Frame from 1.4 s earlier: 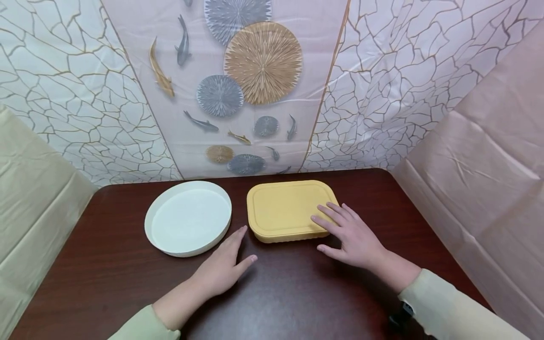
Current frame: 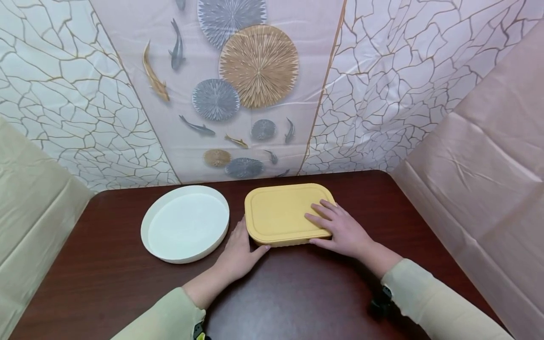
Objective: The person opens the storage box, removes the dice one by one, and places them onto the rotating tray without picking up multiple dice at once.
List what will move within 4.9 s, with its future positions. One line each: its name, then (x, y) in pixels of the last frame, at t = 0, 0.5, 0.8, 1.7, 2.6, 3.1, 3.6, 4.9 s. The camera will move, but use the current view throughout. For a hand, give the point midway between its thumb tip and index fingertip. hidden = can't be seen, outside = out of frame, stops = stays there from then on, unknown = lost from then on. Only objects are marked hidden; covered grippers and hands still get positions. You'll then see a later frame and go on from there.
yellow box lid: (290, 212) (290, 211) (290, 212) (290, 210) (290, 206) (289, 195) (295, 191) (340, 183)
right hand: (312, 227) (313, 227) (314, 227) (320, 223) (327, 219) (324, 210) (329, 199) (383, 186)

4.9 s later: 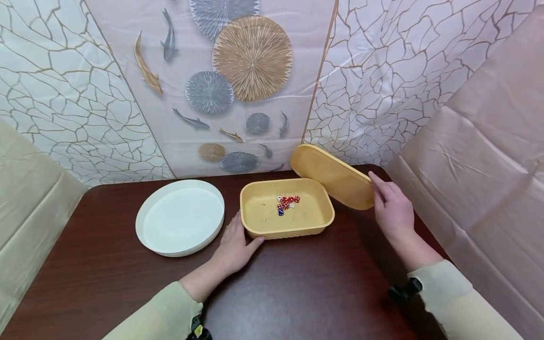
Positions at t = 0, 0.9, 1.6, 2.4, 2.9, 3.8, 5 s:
yellow box lid: (334, 177) (356, 187) (367, 202) (366, 209) stops
right hand: (376, 180) (401, 190) (408, 207) (405, 218) (404, 223) (403, 219) (347, 192)

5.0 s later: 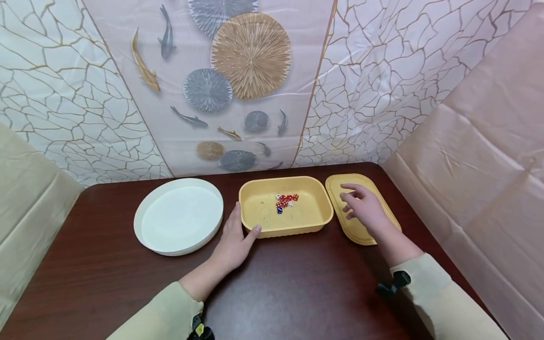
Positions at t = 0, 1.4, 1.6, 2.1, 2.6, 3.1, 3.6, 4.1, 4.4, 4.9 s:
right hand: (346, 189) (297, 195) (292, 198) (284, 202) (283, 204) (282, 204) (282, 203) (285, 200) (285, 199) (279, 196)

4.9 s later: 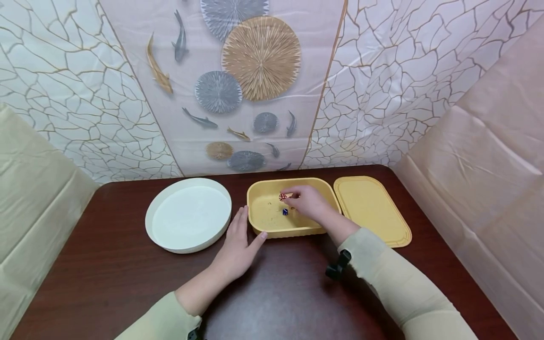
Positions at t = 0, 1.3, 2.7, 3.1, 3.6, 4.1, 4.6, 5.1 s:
red die: (283, 196) (241, 189) (199, 216) (198, 221) stops
left hand: (261, 218) (210, 221) (201, 223) (201, 224) unknown
right hand: (287, 197) (246, 189) (205, 216) (205, 220) (205, 215) (216, 201) (253, 199) (292, 201)

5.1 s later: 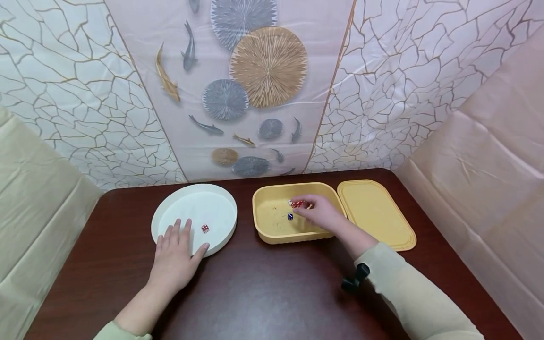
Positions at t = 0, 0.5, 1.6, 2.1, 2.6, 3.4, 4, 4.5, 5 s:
blue die: (290, 216) (290, 216) (290, 216) (289, 215) (289, 212) (279, 205) (249, 199) (229, 201) (215, 212)
right hand: (297, 206) (299, 208) (295, 216) (295, 216) (295, 212) (285, 206) (254, 199) (235, 202) (222, 212)

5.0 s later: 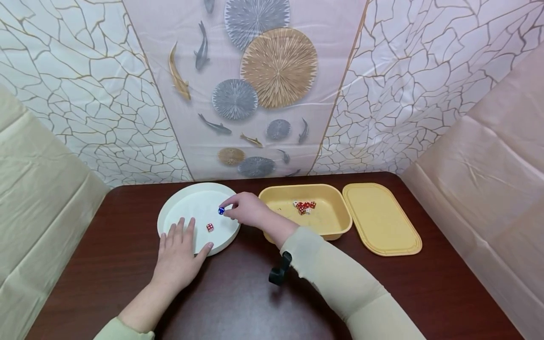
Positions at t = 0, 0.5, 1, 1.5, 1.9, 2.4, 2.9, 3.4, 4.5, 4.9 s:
blue die: (221, 211) (215, 221) stops
right hand: (228, 211) (223, 219) (226, 221) (225, 219) (226, 212) (240, 202) (273, 200) (307, 203) (314, 211) (314, 212)

